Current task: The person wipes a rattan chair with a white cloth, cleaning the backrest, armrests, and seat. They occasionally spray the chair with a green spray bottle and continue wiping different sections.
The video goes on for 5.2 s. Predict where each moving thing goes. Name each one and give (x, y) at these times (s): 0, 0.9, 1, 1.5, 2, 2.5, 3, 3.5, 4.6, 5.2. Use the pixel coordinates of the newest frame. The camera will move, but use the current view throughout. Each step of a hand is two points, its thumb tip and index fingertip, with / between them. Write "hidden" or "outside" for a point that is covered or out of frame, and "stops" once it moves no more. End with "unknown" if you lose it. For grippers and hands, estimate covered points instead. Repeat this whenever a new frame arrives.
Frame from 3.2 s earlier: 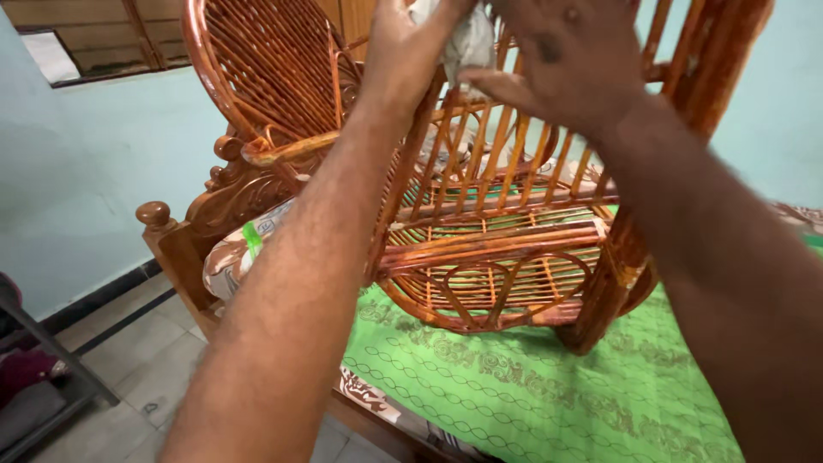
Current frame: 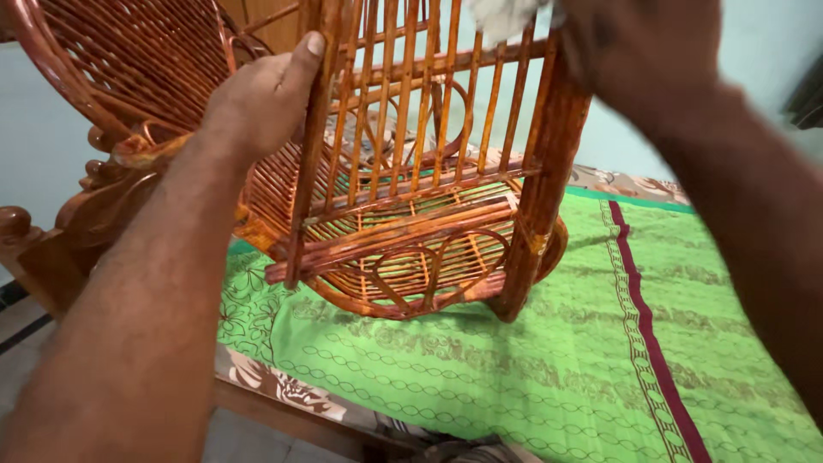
brown rattan chair: (373, 141) (371, 147) (362, 148) (356, 160) (366, 154) (353, 162) (355, 149) (349, 144) (362, 149) (339, 146)
white cloth: hidden (521, 70) (513, 108) (473, 174) (410, 189) (455, 173) (437, 171) (478, 156) (348, 237) (408, 211)
left hand: (313, 37)/(310, 81) (304, 37)/(299, 98) (301, 38)/(299, 96) (292, 46)/(292, 94) (291, 54)/(289, 101) (296, 58)/(292, 70) (290, 53)/(290, 83) (312, 78)/(278, 45) (309, 261)/(292, 229) (303, 301)/(265, 255)

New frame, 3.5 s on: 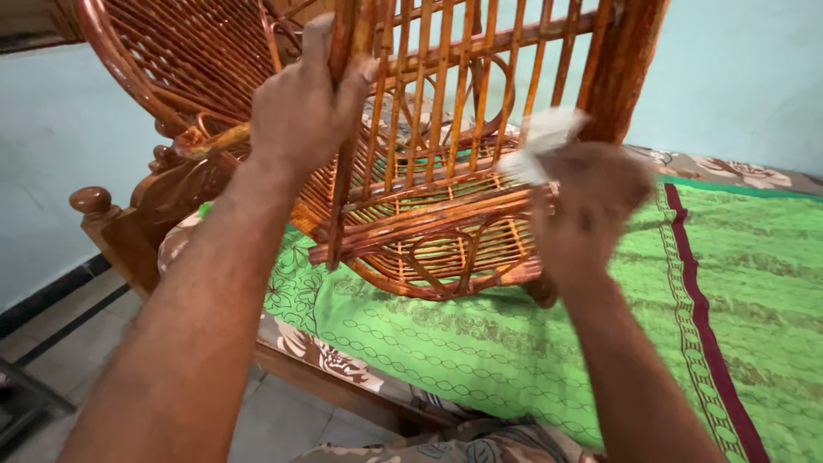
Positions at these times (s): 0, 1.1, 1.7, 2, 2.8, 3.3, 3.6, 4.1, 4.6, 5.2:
brown rattan chair: (405, 129) (414, 134) (393, 130) (400, 122) (462, 122) (469, 142) (478, 147) (521, 150) (516, 149) (523, 157)
white cloth: (540, 141) (395, 225) (458, 199) (413, 217) (549, 199) (532, 233) (537, 235) (552, 262) (574, 300) (582, 308)
left hand: (367, 58)/(333, 24) (356, 248)/(341, 216) (350, 288)/(314, 240) (353, 289)/(320, 241) (541, 267)/(519, 248) (403, 282)/(390, 266) (388, 260)/(393, 218) (567, 306)/(580, 265) (519, 325)/(528, 296) (371, 244)/(364, 221)
right hand: (543, 186)/(542, 162) (409, 247)/(396, 225) (459, 217)/(456, 192) (416, 239)/(411, 209) (556, 237)/(546, 198) (546, 256)/(527, 233) (557, 258)/(534, 233) (721, 275)/(723, 251) (568, 327)/(581, 273) (583, 328)/(591, 290)

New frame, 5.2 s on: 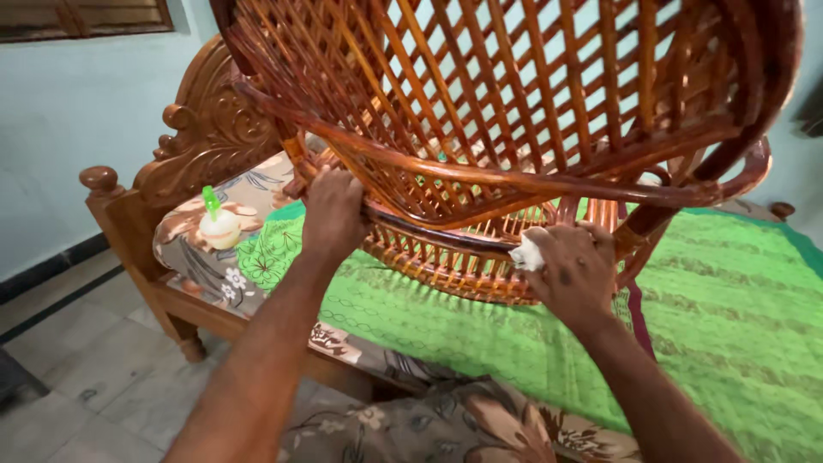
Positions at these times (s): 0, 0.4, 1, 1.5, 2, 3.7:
brown rattan chair: (482, 141) (505, 161) (474, 126) (483, 110) (465, 112) (441, 165)
white cloth: (527, 253) (695, 170) (635, 101) (631, 91) (548, 137) (483, 142)
left hand: (368, 211)/(364, 191) (414, 154)/(406, 110) (403, 135)/(389, 59) (395, 138)/(385, 69) (374, 105)/(364, 57) (374, 93)/(361, 59)
right hand: (529, 271)/(533, 238) (647, 198)/(669, 156) (619, 113)/(629, 82) (626, 108)/(629, 78) (516, 192)/(535, 136) (488, 145)/(484, 143)

